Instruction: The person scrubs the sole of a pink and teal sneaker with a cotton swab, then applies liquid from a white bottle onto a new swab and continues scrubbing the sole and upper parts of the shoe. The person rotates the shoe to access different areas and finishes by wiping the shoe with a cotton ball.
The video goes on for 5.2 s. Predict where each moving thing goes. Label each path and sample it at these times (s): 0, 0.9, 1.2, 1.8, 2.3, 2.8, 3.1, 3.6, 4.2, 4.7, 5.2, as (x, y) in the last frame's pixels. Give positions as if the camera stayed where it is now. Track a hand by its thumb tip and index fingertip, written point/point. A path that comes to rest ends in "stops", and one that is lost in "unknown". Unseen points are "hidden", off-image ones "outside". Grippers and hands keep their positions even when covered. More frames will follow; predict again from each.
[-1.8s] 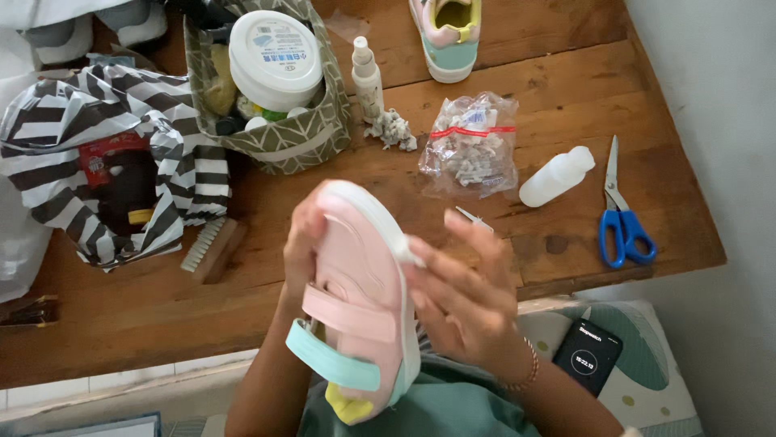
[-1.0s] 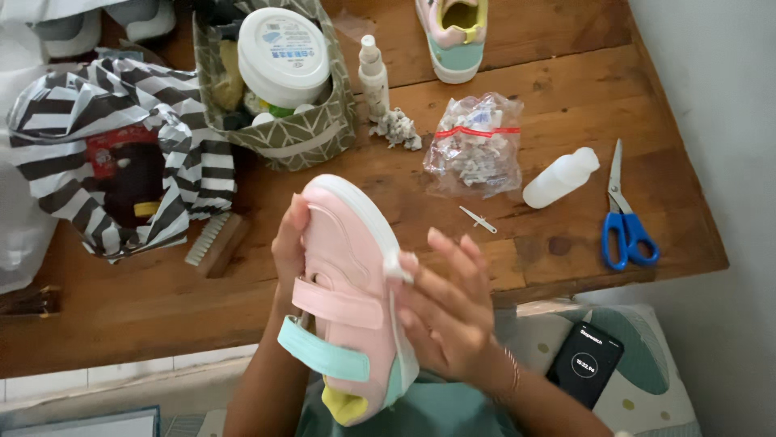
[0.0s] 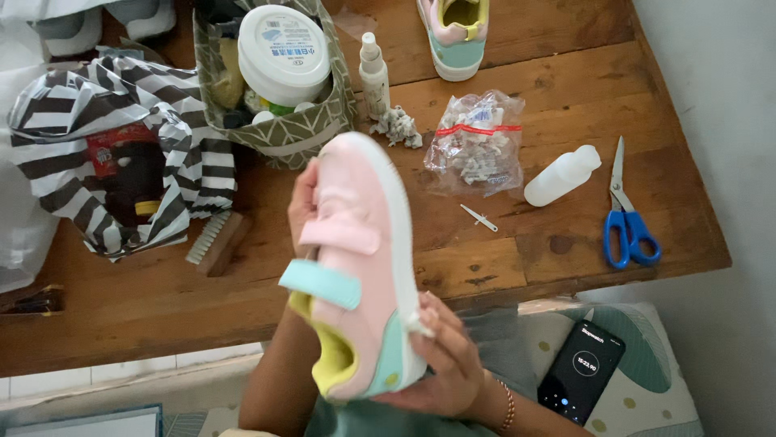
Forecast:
pink and teal sneaker: (358, 269) (371, 234) (367, 232) (360, 224) (358, 225) (364, 229) (366, 230) (366, 234) (402, 229) (388, 237) (369, 240)
white cotton wad: (418, 324) (414, 235) (397, 265) (387, 309) (399, 293) (378, 318) (409, 268) (421, 266) (486, 262) (539, 245) (516, 219)
left hand: (307, 170)/(346, 168) (293, 286)/(335, 245) (287, 269)/(335, 237) (295, 256)/(337, 236) (301, 264)/(313, 286) (307, 255)/(327, 261) (311, 255)/(336, 249) (322, 246)/(339, 207) (346, 240)/(364, 185) (358, 284)/(413, 212) (348, 285)/(382, 214)
right hand: (371, 399)/(415, 335) (392, 331)/(406, 248) (399, 380)/(390, 280) (393, 396)/(371, 323) (410, 393)/(385, 307) (395, 407)/(367, 330) (428, 335)/(403, 283) (438, 325)/(416, 280) (405, 321)/(486, 281) (506, 311)/(539, 267) (429, 321)/(513, 233)

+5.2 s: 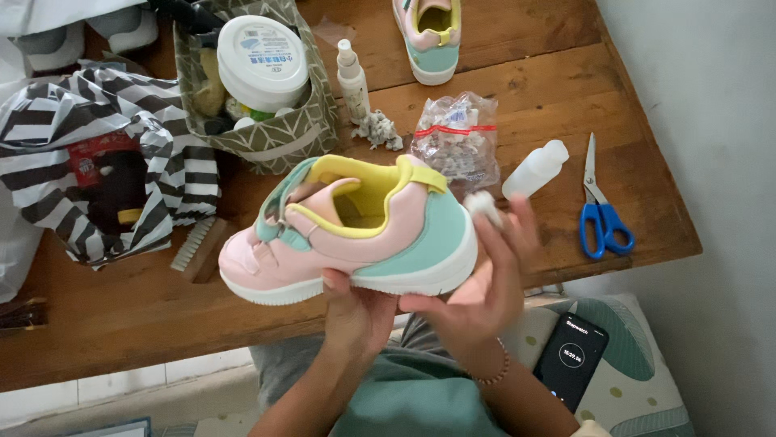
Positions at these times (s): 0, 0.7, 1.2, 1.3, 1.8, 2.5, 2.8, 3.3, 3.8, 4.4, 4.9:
pink and teal sneaker: (348, 237) (341, 238) (324, 243) (324, 244) (321, 245) (304, 254) (298, 261) (297, 258) (307, 248) (369, 227) (357, 224)
white cotton wad: (483, 208) (468, 210) (475, 240) (474, 228) (443, 231) (427, 259) (437, 237) (428, 232) (409, 268) (444, 256) (458, 256)
left hand: (327, 279)/(362, 212) (325, 273)/(339, 207) (315, 271)/(322, 217) (312, 277)/(318, 212) (301, 279)/(320, 212) (305, 292)/(310, 213) (311, 302)/(312, 230) (312, 283)/(295, 222) (305, 269)/(303, 213) (307, 229)/(392, 191) (307, 228)/(366, 189)
right hand: (405, 309)/(481, 222) (393, 291)/(471, 220) (467, 265)/(474, 257) (485, 254)/(483, 240) (417, 275)/(446, 243) (423, 283)/(428, 280) (437, 264)/(437, 249) (424, 250)/(428, 248) (419, 263)/(436, 261) (451, 280)/(443, 265) (456, 283)/(453, 271)

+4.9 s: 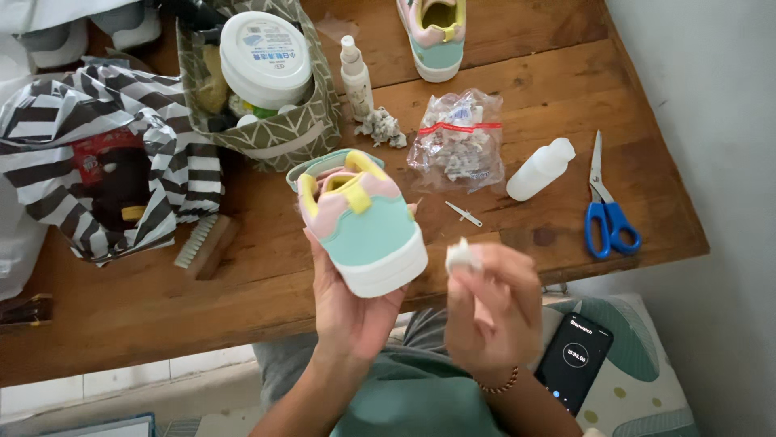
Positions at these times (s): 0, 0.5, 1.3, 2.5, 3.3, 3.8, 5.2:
pink and teal sneaker: (359, 223) (366, 224) (345, 231) (352, 226) (360, 229) (360, 207) (360, 207)
white cotton wad: (462, 256) (421, 287) (382, 282) (427, 239) (457, 240) (456, 268) (446, 253)
left hand: (309, 227)/(369, 188) (312, 224)/(378, 190) (317, 231)/(404, 215) (320, 227)/(379, 201) (314, 253)/(338, 238) (413, 262)/(418, 225) (428, 254)/(432, 256)
right hand: (459, 284)/(457, 271) (413, 311)/(413, 307) (386, 298)/(378, 291) (426, 253)/(424, 251) (475, 243)/(469, 237) (473, 261)/(463, 260) (487, 279)/(473, 249)

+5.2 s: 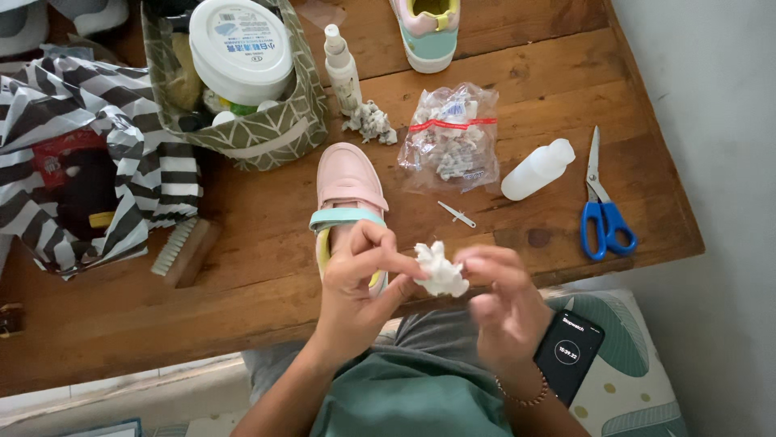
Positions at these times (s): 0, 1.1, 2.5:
left hand: (421, 271)/(425, 273) (426, 280)/(406, 233) (421, 281)/(411, 258)
right hand: (483, 299)/(468, 265) (429, 289)/(442, 263) (455, 281)/(457, 280)

